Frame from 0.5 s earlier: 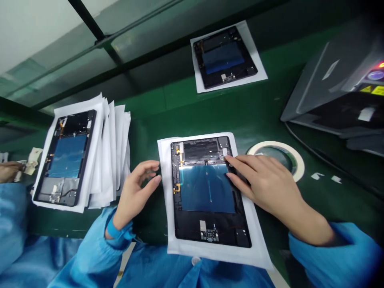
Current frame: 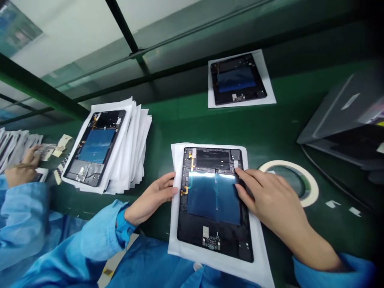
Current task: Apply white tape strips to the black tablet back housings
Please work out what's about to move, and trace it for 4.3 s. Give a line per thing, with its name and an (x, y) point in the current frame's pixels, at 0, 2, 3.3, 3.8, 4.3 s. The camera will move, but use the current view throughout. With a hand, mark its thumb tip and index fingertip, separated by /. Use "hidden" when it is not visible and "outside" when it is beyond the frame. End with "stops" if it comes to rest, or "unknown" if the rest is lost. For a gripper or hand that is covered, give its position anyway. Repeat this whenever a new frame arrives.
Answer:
black tablet back housing on white foam sleeve: (213, 200) hidden (211, 187) stops
white tape strip: hidden hidden hidden outside (280, 201)

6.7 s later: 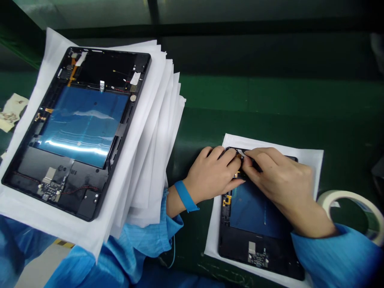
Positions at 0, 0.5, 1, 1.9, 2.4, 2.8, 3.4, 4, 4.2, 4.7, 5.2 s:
white tape strip: outside outside outside outside (290, 178) (294, 178) (294, 179) (293, 180) (292, 180) (292, 182) (288, 186)
left hand: (244, 179)/(236, 160) (243, 179)/(234, 163) (237, 175)/(235, 156) (234, 168)/(232, 153) (283, 182)/(266, 175) (282, 173)/(271, 174) (289, 174)/(271, 176) (289, 173)/(272, 175) (291, 173)/(273, 175) (292, 176)/(276, 177) (296, 177)/(277, 177)
right hand: (249, 158)/(248, 157) (246, 157)/(243, 154) (244, 163)/(233, 156) outside (297, 184)/(292, 172) (301, 183)/(298, 172) (302, 185)/(296, 170) (301, 185)/(295, 171) (301, 185)/(296, 171) (299, 186)/(292, 171) (294, 186)/(290, 168)

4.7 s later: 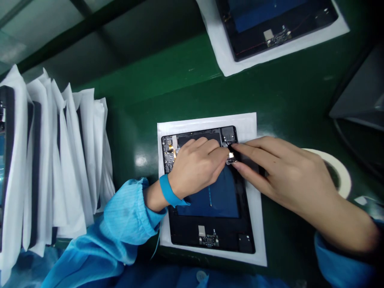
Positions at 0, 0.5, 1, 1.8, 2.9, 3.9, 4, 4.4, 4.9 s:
white tape strip: (231, 161) (228, 167) (232, 164) (226, 167) (230, 148) (231, 147) (231, 147) (230, 147) (228, 150)
right hand: (237, 163)/(232, 148) (233, 165)/(231, 146) (238, 161)/(231, 147) (234, 169)/(231, 153) (235, 153)/(238, 148) (235, 154)/(236, 148) (235, 152)/(235, 148) (233, 154)/(235, 151) (236, 168)/(231, 150)

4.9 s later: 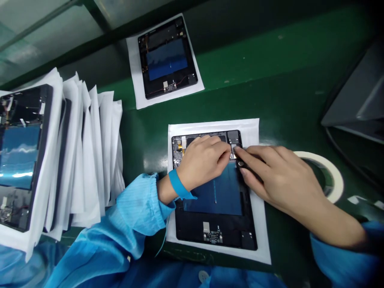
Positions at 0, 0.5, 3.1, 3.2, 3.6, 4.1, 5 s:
white tape strip: hidden hidden hidden (289, 202) (201, 149) stops
left hand: (231, 151)/(225, 157) (231, 151)/(227, 156) (191, 175)/(187, 165) (194, 173)/(190, 159) (200, 175)/(199, 157) (200, 174)/(200, 158) (201, 172)/(201, 157)
right hand: (241, 167)/(236, 150) (253, 159)/(252, 132) unknown

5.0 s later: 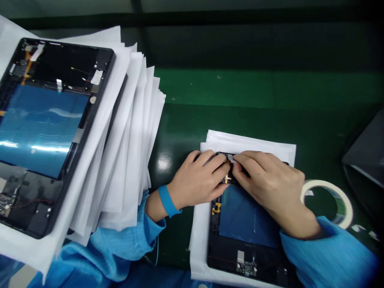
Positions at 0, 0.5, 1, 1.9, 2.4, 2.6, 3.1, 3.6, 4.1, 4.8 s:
white tape strip: outside outside outside (286, 186) (290, 187) (287, 188) (282, 197) (277, 195) (275, 192) (284, 170)
left hand: (227, 182)/(227, 166) (223, 180)/(224, 164) (219, 171)/(223, 157) (254, 195)/(229, 190) (290, 188)/(268, 183) (284, 181)/(267, 181) (282, 181)/(267, 180) (276, 180)/(265, 181) (273, 179)/(265, 179) (277, 179)/(265, 181)
right hand: (237, 162)/(236, 159) (233, 165)/(226, 159) outside (288, 190)/(283, 181) (296, 190)/(291, 179) (294, 191)/(289, 179) (289, 196)/(284, 178) (285, 197)/(281, 182) (285, 196)/(281, 182) (292, 178)/(291, 171)

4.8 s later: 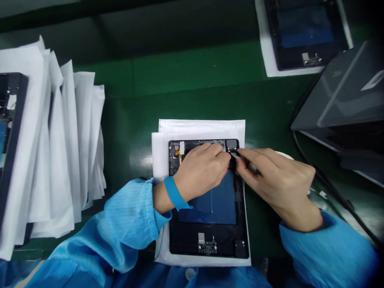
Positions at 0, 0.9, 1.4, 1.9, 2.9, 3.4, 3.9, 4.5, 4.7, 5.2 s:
white tape strip: (234, 152) (233, 154) (232, 154) (232, 155) (231, 157) (230, 158) (232, 162) (232, 159) (233, 159) (231, 160)
left hand: (228, 162)/(222, 165) (228, 161)/(222, 165) (228, 162)/(222, 165) (227, 161)/(221, 165) (229, 162)/(223, 165) (228, 160)/(220, 163) (225, 164)/(226, 162) (225, 163)/(226, 155) (226, 164)/(229, 156) (219, 181)/(220, 174)
right hand: (241, 159)/(239, 153) (239, 158)/(239, 154) (236, 158)/(237, 155) (235, 158)/(237, 157) (234, 175)/(229, 161) (267, 169)/(266, 157) (227, 104)/(226, 94) (222, 109)/(221, 102) (223, 108)/(221, 101) (219, 109)/(222, 99)

